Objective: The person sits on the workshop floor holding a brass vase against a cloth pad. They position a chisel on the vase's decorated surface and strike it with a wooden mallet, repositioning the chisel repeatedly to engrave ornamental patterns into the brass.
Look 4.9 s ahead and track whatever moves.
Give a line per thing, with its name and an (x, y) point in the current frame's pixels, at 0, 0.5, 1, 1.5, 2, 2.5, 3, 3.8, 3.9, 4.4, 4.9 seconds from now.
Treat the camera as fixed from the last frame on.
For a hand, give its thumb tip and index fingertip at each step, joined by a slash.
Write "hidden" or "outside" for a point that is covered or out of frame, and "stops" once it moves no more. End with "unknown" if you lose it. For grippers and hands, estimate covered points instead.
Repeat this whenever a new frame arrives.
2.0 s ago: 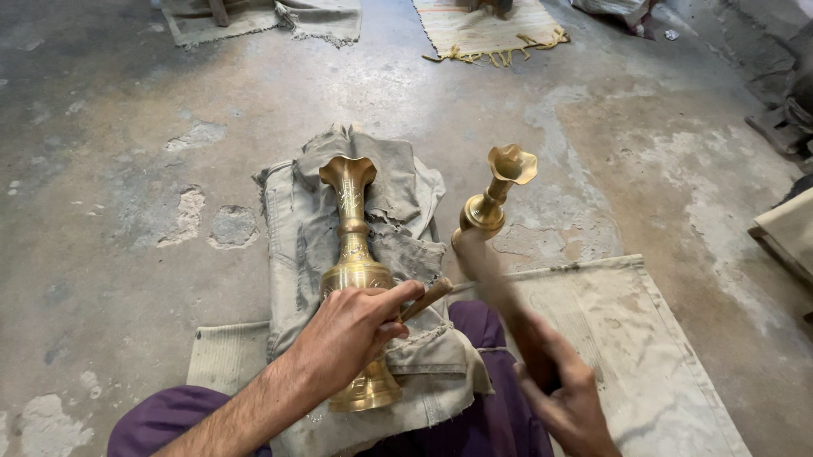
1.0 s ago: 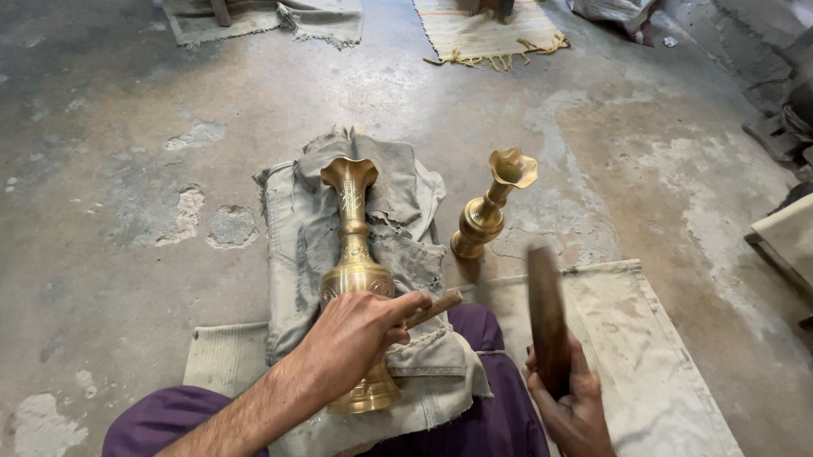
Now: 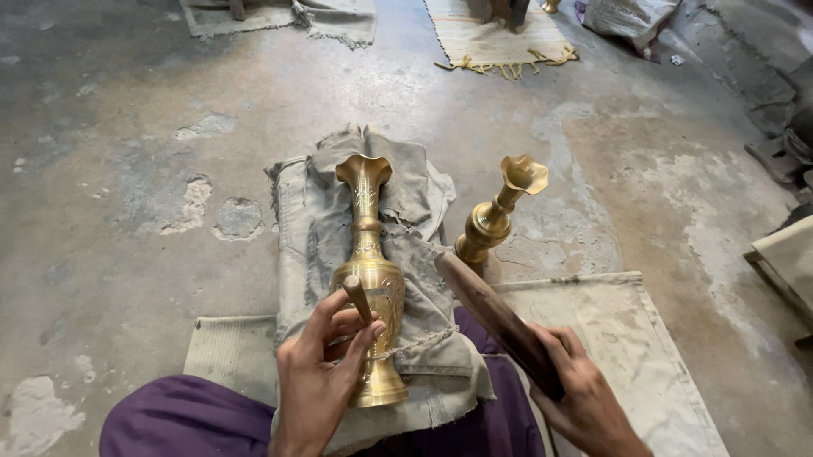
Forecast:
wooden mallet stick: (500, 324) (495, 290) (508, 290) (511, 292) (523, 306) (538, 307) (493, 293) (498, 245) (470, 225) (437, 223) (459, 238)
small engraving chisel: (362, 307) (361, 318) (366, 325) (371, 332) (354, 309) (338, 286) (385, 294) (374, 295) (372, 296) (357, 318) (358, 311)
left hand: (377, 329)/(357, 290) (378, 333)/(351, 298) (380, 339)/(362, 316) (382, 338)/(362, 311) (383, 344)/(365, 322) (356, 313)/(327, 260) (378, 319)/(378, 273) (382, 318)/(368, 273) (381, 319)/(367, 273) (380, 332)/(343, 296) (374, 328)/(345, 286)
right hand: (532, 386)/(529, 321) (533, 310)/(509, 266) (520, 284)/(476, 244) (528, 290)/(483, 246) (541, 308)/(506, 259) (465, 375)/(475, 341) (521, 328)/(503, 266) (523, 261)/(480, 212) (515, 259)/(473, 202) (496, 250)/(453, 191) (504, 254)/(461, 196)

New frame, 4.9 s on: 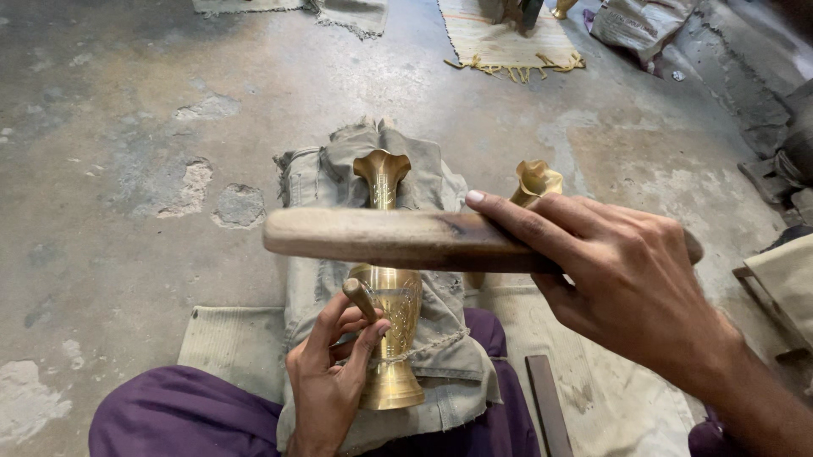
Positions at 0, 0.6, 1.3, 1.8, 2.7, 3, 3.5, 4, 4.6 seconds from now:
wooden mallet stick: (480, 242) (428, 237) (484, 247) (515, 279) (555, 263) (523, 302) (530, 297) (538, 300) (512, 290)
small engraving chisel: (366, 308) (352, 312) (376, 304) (388, 297) (418, 303) (425, 311) (413, 307) (413, 309) (391, 293)
left hand: (381, 327)/(354, 283) (375, 327)/(341, 291) (381, 327)/(367, 286) (391, 325)/(381, 279) (406, 327)/(415, 281) (411, 331)/(426, 290) (403, 331)/(411, 285) (398, 330)/(406, 285) (384, 320)/(385, 271)
right hand: (523, 261)/(486, 200) (490, 256)/(446, 207) (531, 270)/(499, 216) (530, 296)/(491, 245) (544, 303)/(551, 250) (548, 319)/(549, 269) (556, 316)/(542, 272) (564, 321)/(540, 276) (480, 373)/(476, 321)

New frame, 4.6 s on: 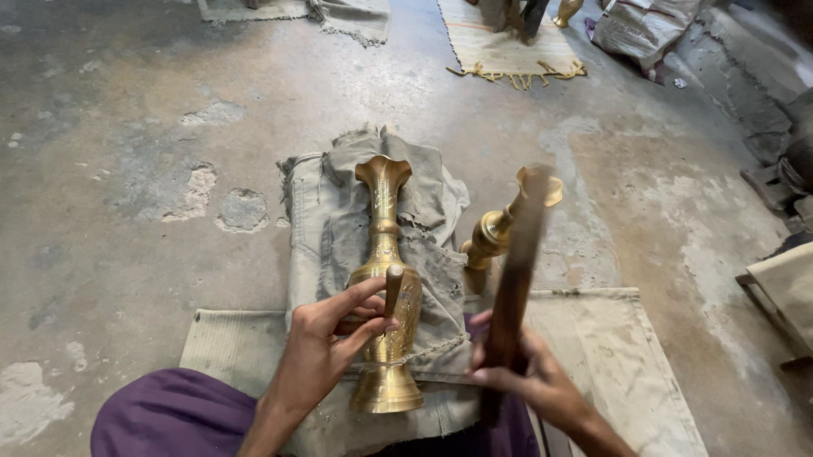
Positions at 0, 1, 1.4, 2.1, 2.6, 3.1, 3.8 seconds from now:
wooden mallet stick: (512, 294) (526, 252) (533, 282) (529, 276) (484, 250) (416, 250) (495, 247)
small engraving chisel: (391, 297) (403, 304) (404, 308) (398, 314) (380, 310) (349, 319) (355, 317)
left hand: (385, 324)/(386, 275) (391, 330)/(399, 282) (393, 330)/(398, 286) (386, 334)/(392, 296) (381, 332)/(369, 288) (375, 334)/(339, 304) (376, 330)/(342, 299)
right hand: (480, 378)/(476, 326) (551, 292)/(544, 217) (558, 295)/(523, 249) (558, 305)/(529, 241) (536, 272)/(480, 219) (461, 264)/(403, 206) (503, 252)/(439, 221)

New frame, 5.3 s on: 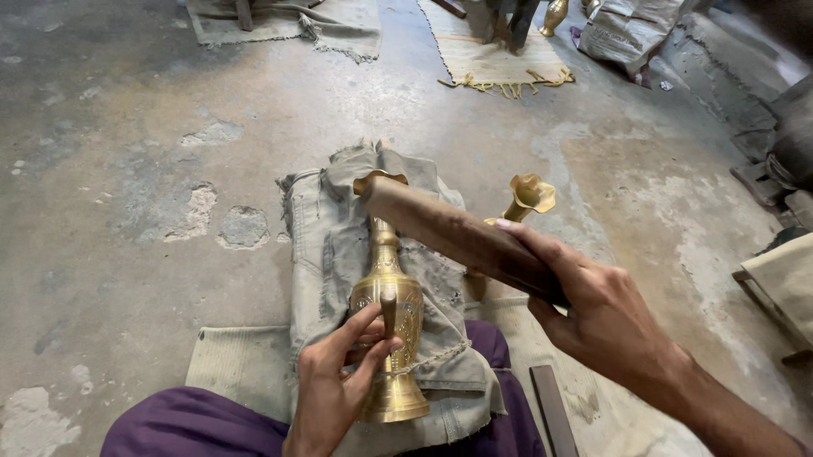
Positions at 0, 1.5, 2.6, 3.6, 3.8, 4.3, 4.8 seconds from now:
wooden mallet stick: (489, 251) (533, 287) (536, 318) (480, 275) (489, 284) (531, 293) (528, 302)
small engraving chisel: (387, 320) (394, 326) (366, 316) (382, 328) (381, 328) (380, 326) (393, 331)
left hand: (388, 342)/(380, 302) (386, 350)/(391, 303) (376, 339)/(362, 296) (391, 345)/(377, 312) (391, 347)/(377, 306) (389, 347)/(374, 309) (392, 346)/(387, 307)
right hand: (529, 292)/(508, 215) (552, 325)/(547, 263) (550, 323)/(507, 280) (528, 305)/(495, 241) (536, 303)/(508, 244) (550, 296)/(504, 257) (544, 306)/(512, 271)

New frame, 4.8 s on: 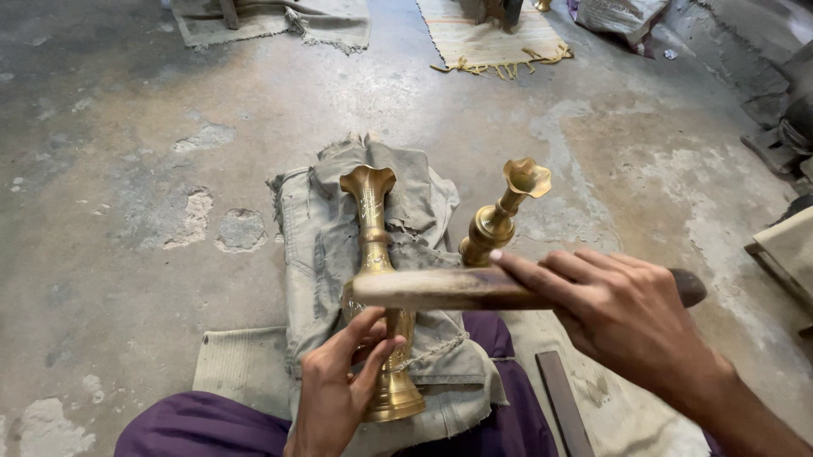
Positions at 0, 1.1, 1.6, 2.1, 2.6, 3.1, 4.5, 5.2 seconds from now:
wooden mallet stick: (527, 289) (522, 345) (540, 314) (531, 267) (443, 276) (512, 283) (505, 301) (393, 375)
small engraving chisel: (391, 326) (433, 321) (427, 323) (387, 318) (357, 339) (372, 336) (338, 357) (292, 337)
left hand: (391, 342)/(383, 303) (415, 346)/(439, 300) (409, 347)/(431, 301) (391, 339)/(381, 298) (381, 349)/(347, 324) (385, 348)/(359, 315) (363, 353)/(338, 334) (332, 342)/(286, 329)
right hand: (544, 293)/(508, 260) (532, 366)/(510, 311) (548, 330)/(539, 291) (545, 294)/(518, 234) (498, 287)/(457, 235) (539, 281)/(465, 251) (530, 300)/(492, 262) (416, 406)/(418, 370)

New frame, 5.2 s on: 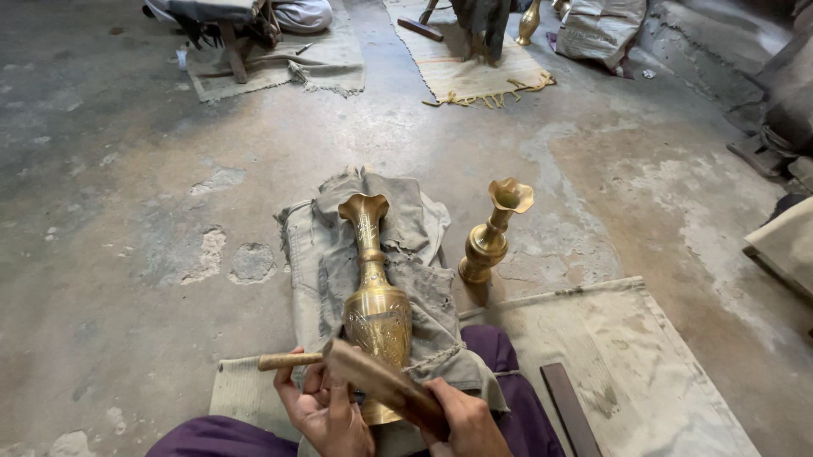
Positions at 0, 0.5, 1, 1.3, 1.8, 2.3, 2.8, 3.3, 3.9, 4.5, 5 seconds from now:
wooden mallet stick: (400, 395) (415, 442) (387, 443) (441, 381) (536, 344) (494, 286) (504, 267) (509, 250) (482, 215) (516, 263) (513, 253)
small engraving chisel: (301, 359) (300, 362) (310, 359) (312, 351) (354, 303) (384, 294) (390, 297) (392, 296) (391, 298) (399, 300) (402, 307)
left hand: (339, 362)/(295, 353) (326, 358)/(293, 355) (339, 359)/(300, 353) (338, 361)/(302, 342) (370, 324)/(339, 279) (390, 319)/(380, 275) (393, 322)/(387, 275) (396, 319)/(390, 277) (399, 324)/(387, 281) (400, 325)/(395, 283) (401, 333)/(399, 285)
right hand: (425, 425)/(424, 388) (412, 439)/(402, 418) (418, 427)/(412, 406) (449, 420)/(447, 379) (458, 385)/(477, 368) (510, 344)/(510, 282) (535, 304)/(510, 246) (539, 276)/(499, 215) (528, 270)/(485, 208) (539, 281)/(498, 227) (551, 284)/(520, 219)

